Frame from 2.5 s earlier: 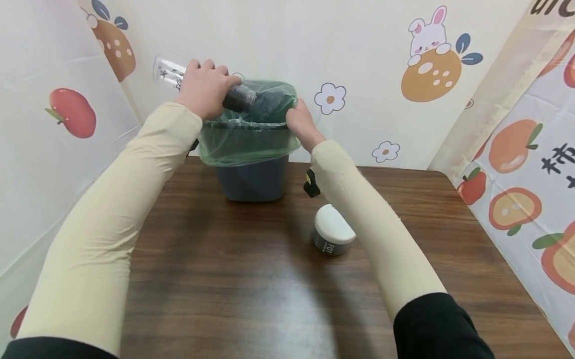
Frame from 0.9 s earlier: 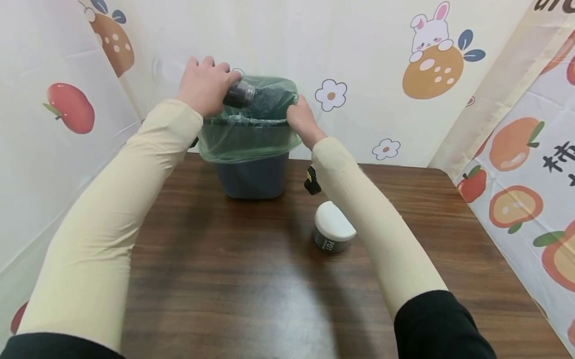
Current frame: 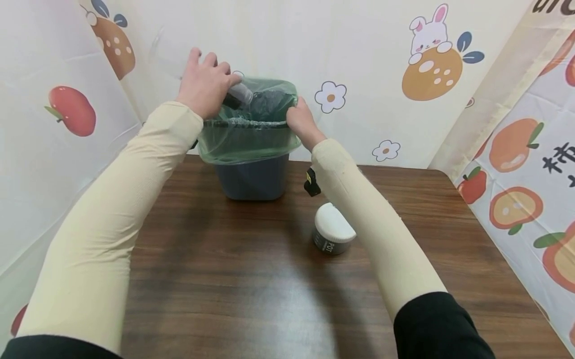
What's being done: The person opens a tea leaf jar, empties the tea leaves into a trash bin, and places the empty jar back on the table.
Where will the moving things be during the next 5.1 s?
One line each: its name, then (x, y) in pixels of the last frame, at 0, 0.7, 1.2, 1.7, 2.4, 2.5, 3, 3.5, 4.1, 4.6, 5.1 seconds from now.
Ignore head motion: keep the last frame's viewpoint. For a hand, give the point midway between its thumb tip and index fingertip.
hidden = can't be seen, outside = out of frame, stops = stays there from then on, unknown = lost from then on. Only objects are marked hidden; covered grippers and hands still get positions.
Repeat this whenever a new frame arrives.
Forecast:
tall clear plastic jar: (202, 74) (203, 89) (204, 87) (203, 82) (206, 83) (204, 73) (206, 74) (206, 80) (210, 92) (206, 78) (207, 77)

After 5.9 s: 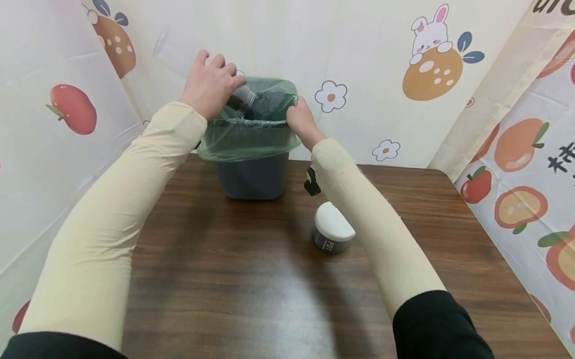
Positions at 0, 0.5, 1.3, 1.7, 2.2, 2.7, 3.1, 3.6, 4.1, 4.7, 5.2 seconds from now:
tall clear plastic jar: (206, 73) (205, 73) (216, 66) (223, 63) (215, 65) (206, 76) (210, 89) (226, 113) (251, 149) (266, 184) (270, 195)
left hand: (230, 81) (229, 83) (231, 90) (230, 92) (235, 88) (232, 81) (238, 86) (249, 107) (262, 140) (272, 174) (275, 186)
right hand: (291, 100) (292, 99) (294, 100) (294, 100) (294, 100) (294, 94) (301, 85) (343, 100) (347, 120) (330, 153) (322, 197)

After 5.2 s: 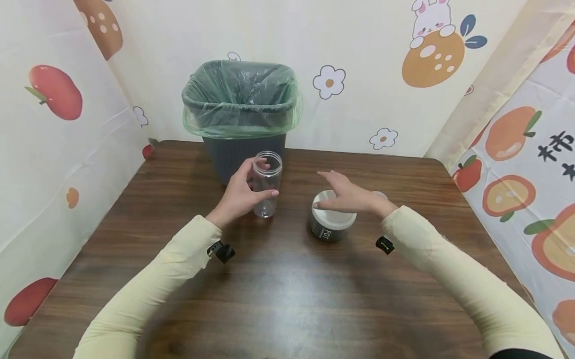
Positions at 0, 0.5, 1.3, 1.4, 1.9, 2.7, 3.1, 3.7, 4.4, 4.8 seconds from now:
wide tea jar with dark label: (330, 225) (330, 225) (330, 225) (330, 225) (330, 225) (326, 227) (322, 223) (315, 220) (307, 232) (303, 245)
white screw lid: (334, 209) (334, 209) (334, 209) (334, 209) (334, 209) (332, 210) (328, 209) (324, 208) (318, 223) (316, 233)
left hand: (271, 177) (267, 183) (262, 187) (259, 187) (287, 214) (324, 223) (328, 218) (323, 216) (318, 229) (313, 237)
right hand: (318, 187) (317, 208) (316, 207) (316, 207) (316, 208) (316, 207) (315, 204) (312, 202) (305, 224) (304, 236)

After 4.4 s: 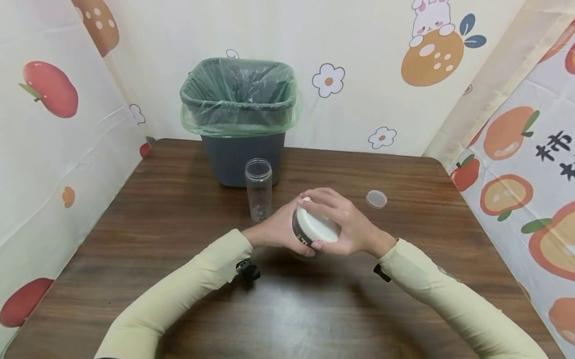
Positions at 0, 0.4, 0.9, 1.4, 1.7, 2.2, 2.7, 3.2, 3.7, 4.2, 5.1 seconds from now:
wide tea jar with dark label: (307, 231) (303, 245) (300, 228) (296, 231) (295, 232) (296, 233) (293, 233) (291, 234) (292, 233) (296, 228) (295, 228)
white screw lid: (318, 222) (316, 233) (314, 222) (314, 227) (312, 228) (311, 229) (308, 230) (309, 232) (312, 229) (328, 209) (349, 177)
left hand: (318, 228) (313, 237) (306, 228) (303, 231) (301, 233) (301, 234) (297, 236) (297, 237) (297, 235) stops
right hand: (305, 223) (305, 235) (308, 210) (306, 230) (310, 241) (307, 211) (301, 230) (310, 244) (314, 241) (326, 220) (345, 177)

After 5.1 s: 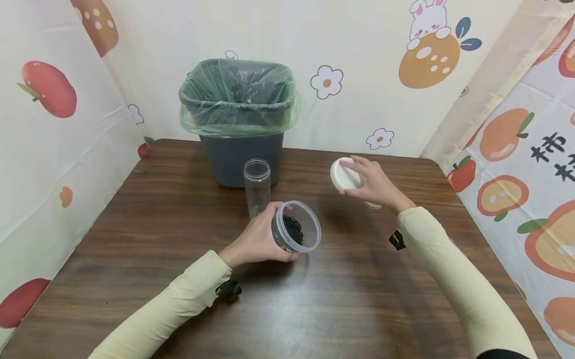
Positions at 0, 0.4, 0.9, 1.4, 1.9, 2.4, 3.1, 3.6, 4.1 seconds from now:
wide tea jar with dark label: (294, 228) (294, 228) (293, 228) (291, 229) (291, 230) (290, 226) (269, 181) (257, 116) (246, 75)
white screw lid: (348, 177) (345, 180) (343, 186) (342, 191) (341, 192) (342, 192) (347, 196) stops
left hand: (292, 233) (292, 233) (292, 234) (291, 234) (291, 235) (289, 231) (267, 186) (256, 116) (245, 67)
right hand: (343, 178) (340, 181) (338, 188) (337, 192) (335, 193) (335, 192) (330, 141) (324, 97) (310, 68)

